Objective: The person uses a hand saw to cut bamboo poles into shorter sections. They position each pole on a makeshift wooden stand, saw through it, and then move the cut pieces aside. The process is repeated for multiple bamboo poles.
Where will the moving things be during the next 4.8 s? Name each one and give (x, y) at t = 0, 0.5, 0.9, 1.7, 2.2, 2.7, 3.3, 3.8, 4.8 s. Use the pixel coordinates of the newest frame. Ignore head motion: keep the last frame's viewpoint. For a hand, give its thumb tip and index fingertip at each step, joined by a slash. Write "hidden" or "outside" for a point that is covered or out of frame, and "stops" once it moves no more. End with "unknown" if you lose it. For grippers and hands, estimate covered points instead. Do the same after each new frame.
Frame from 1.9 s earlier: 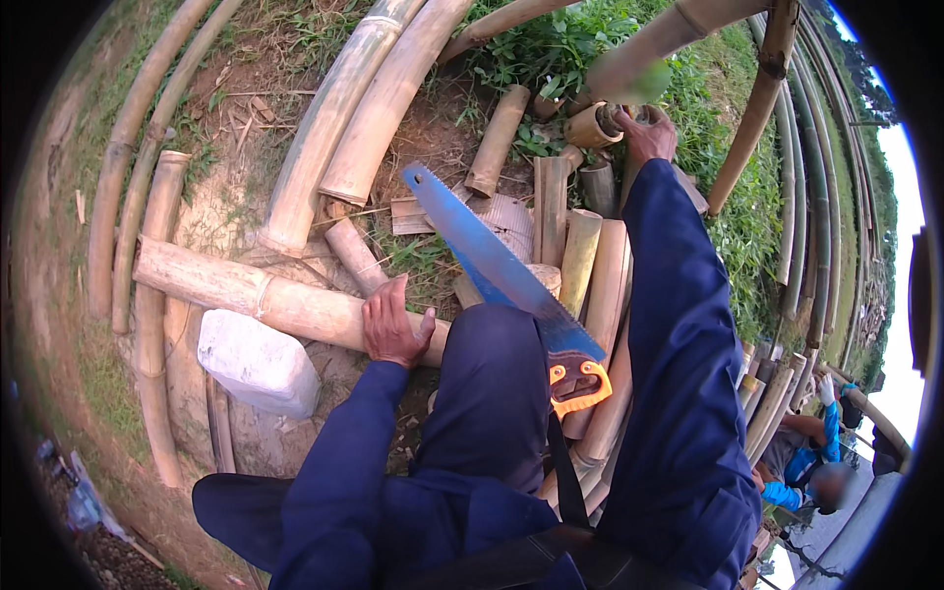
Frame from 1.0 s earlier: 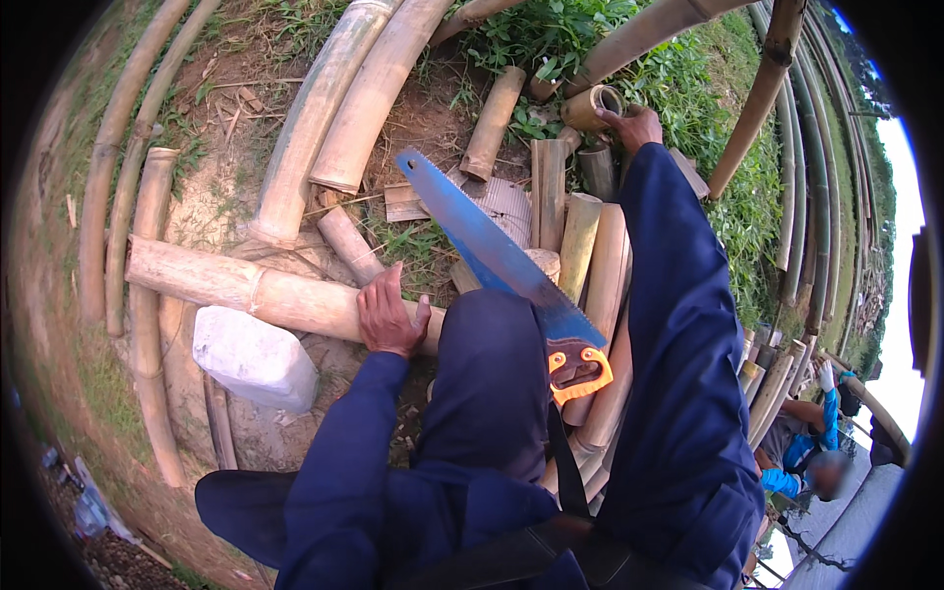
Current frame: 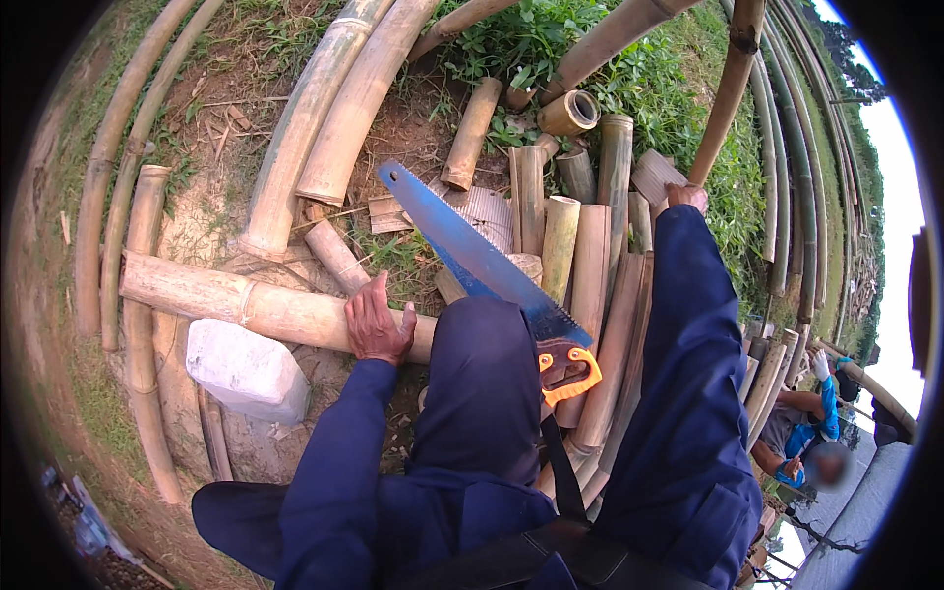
long slender greenish bamboo pole: (139, 136) (139, 136) (139, 136) (139, 136) (139, 136) (139, 136) (139, 136) (139, 136) (84, 134)
long tan bamboo pole: (106, 136) (106, 136) (106, 136) (106, 136) (106, 136) (106, 136) (106, 136) (106, 136) (93, 174)
small pale split bamboo offcut: (656, 176) (640, 119) (594, 107) (595, 111) stops
left hand: (408, 303)/(380, 270) (408, 304)/(379, 271) (408, 305)/(378, 272) (409, 301)/(380, 269) (414, 296)/(386, 265) (425, 403)/(412, 380) (131, 363)/(126, 364) (100, 323)/(121, 317) (105, 311)/(113, 326)
right hand: (664, 182)/(683, 186) (658, 140)/(659, 141) (602, 129)/(599, 129) (602, 137)/(594, 140) (467, 275)/(466, 238) (286, 310)/(289, 281) (223, 291)/(225, 256) (238, 302)/(237, 263) (234, 307)/(238, 261)

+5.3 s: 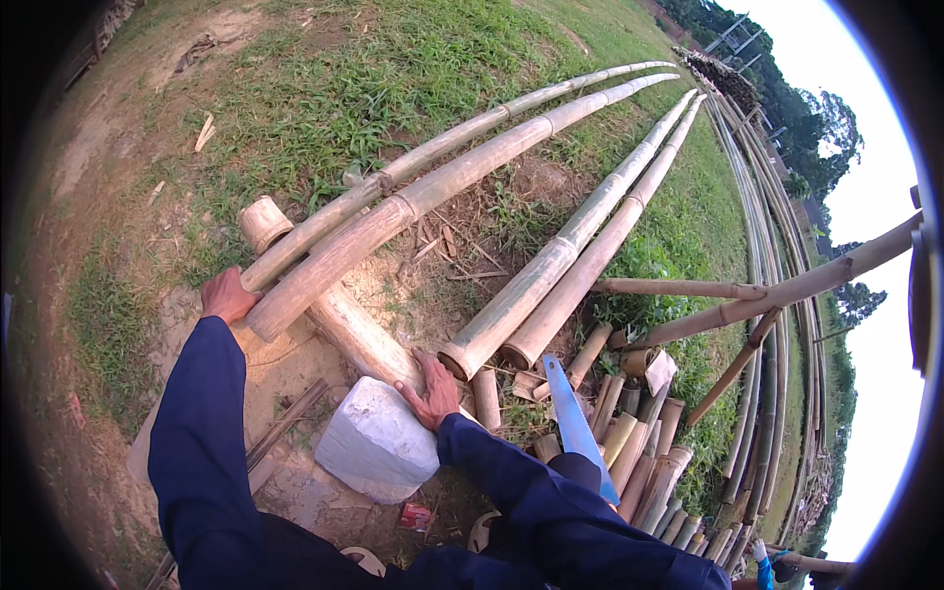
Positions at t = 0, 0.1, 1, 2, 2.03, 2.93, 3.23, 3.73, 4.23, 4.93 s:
long slender greenish bamboo pole: (450, 142) (458, 134) (598, 215) (543, 244) (534, 251) (499, 314) (425, 375) (404, 354) (533, 267) (533, 267)
left hand: (264, 294)/(238, 280) (264, 296)/(238, 284) (437, 481)/(390, 440) (389, 405)/(365, 379) (392, 409)/(369, 383) (332, 530)/(301, 510) (264, 558)/(236, 544) (265, 562)/(227, 545) outside outside
right hand: (397, 385)/(417, 350) (394, 387)/(414, 352) (390, 373)/(407, 340) (513, 569)/(528, 538) (511, 572)/(525, 541) (538, 545)/(561, 510) outside/(468, 584) outside/(468, 575) (498, 573)/(489, 555) (545, 550)/(574, 520)

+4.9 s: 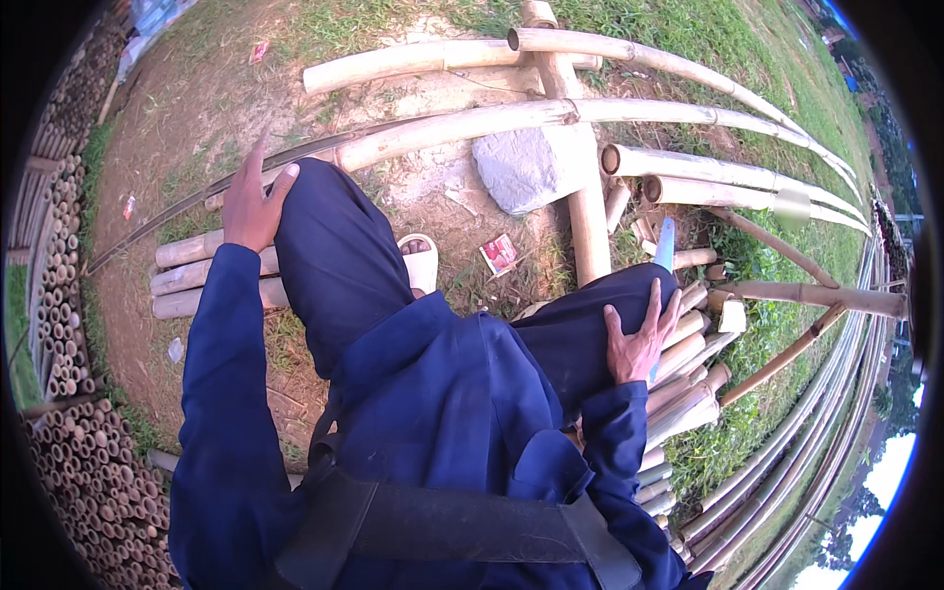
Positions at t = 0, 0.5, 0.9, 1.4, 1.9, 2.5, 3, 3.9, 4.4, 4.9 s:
left hand: (296, 173)/(272, 145) (475, 131)/(508, 97) (520, 172)/(526, 155) (655, 141)/(673, 156) (635, 130)/(659, 138) (613, 122)/(633, 122) (615, 133)/(627, 132) (623, 141)/(640, 139) (624, 144)/(636, 145) (620, 186)/(637, 179)
right hand: (610, 312)/(657, 279) (571, 381)/(640, 365) (567, 417)/(638, 420) (571, 407)/(645, 413) (578, 407)/(643, 407) (584, 394)/(649, 391) (585, 390)/(647, 387) unknown

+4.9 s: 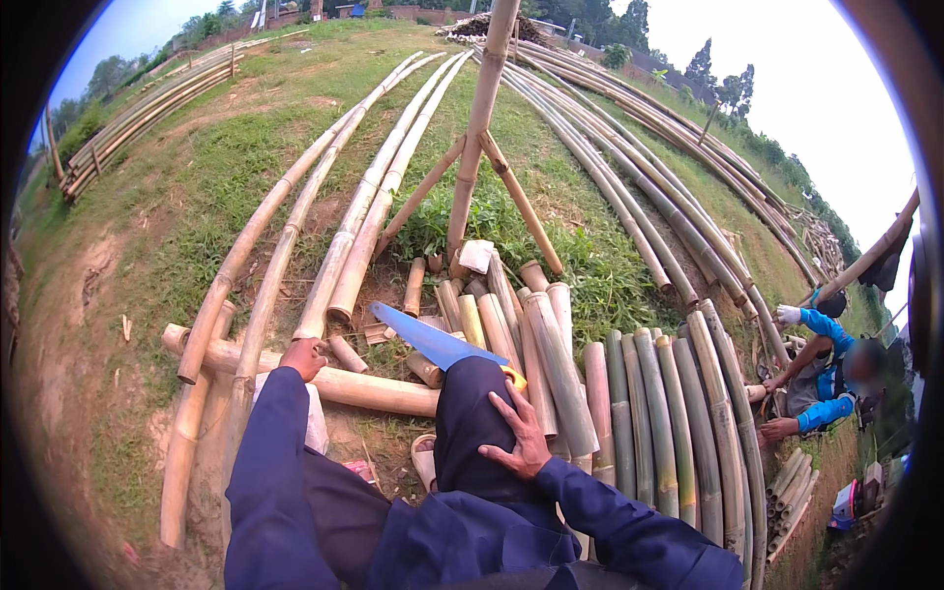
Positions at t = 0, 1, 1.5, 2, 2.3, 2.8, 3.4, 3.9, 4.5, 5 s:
right hand: (480, 452)/(492, 395) (521, 470)/(524, 451) (519, 476)/(511, 481) (509, 491)/(507, 491) (514, 508)/(510, 500) (511, 511)/(507, 499) (510, 508)/(508, 504) (510, 499)/(506, 495) (519, 504)/(520, 508) (513, 494)/(511, 493)

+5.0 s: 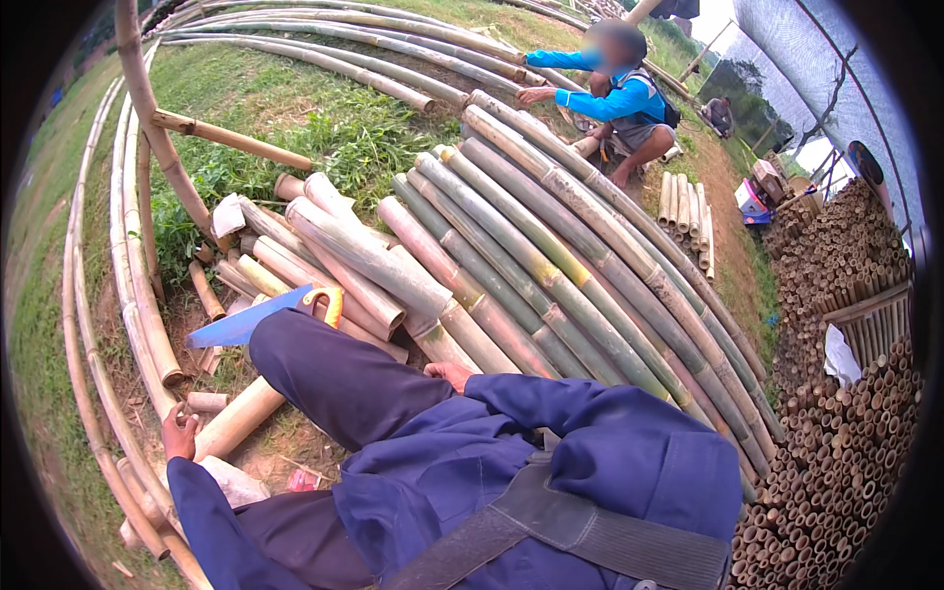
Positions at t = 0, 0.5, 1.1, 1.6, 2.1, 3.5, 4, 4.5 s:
long slender greenish bamboo pole: (103, 391) (103, 391) (103, 391) (103, 391) (103, 391) (159, 499) (188, 560) (192, 544)
left hand: (192, 419)/(180, 403) (192, 423)/(181, 407) (140, 483)/(130, 473) outside outside outside outside outside
right hand: (417, 390)/(416, 390) (424, 386)/(417, 390) (326, 384)/(303, 343) (274, 425)/(237, 405) (255, 439)/(234, 427) (260, 472)/(234, 458) (252, 453)/(228, 438) (249, 446)/(226, 432)

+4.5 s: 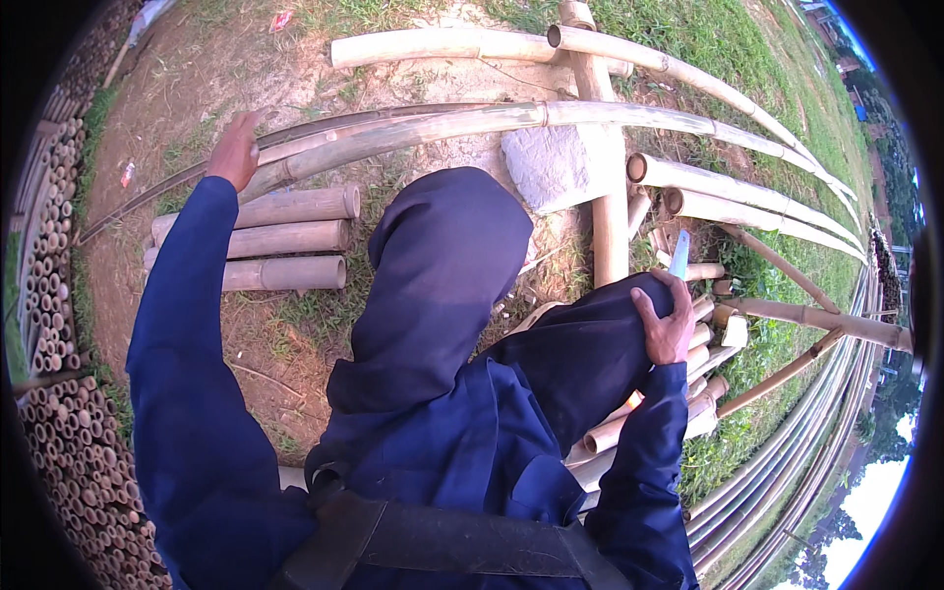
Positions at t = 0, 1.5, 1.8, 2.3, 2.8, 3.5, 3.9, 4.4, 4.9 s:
long slender greenish bamboo pole: (590, 114) (527, 113) (433, 112) (565, 114) (623, 118) (558, 128) (450, 94) (421, 104) (484, 99)
left hand: (254, 151)/(265, 113) (386, 162)/(382, 133) (287, 176)/(288, 145) (276, 168)/(274, 125) (493, 135)/(488, 90) (485, 145)/(483, 122) (367, 128)/(374, 99) (327, 133)/(325, 130) (372, 107)/(368, 103)
right hand: (636, 292)/(656, 275) (640, 287)/(657, 268) (639, 282)/(655, 260) (636, 284)/(657, 261) (628, 288)/(652, 271) (649, 311)/(671, 289) (657, 295)/(676, 278) (646, 279)/(664, 263) (659, 312)/(674, 296)

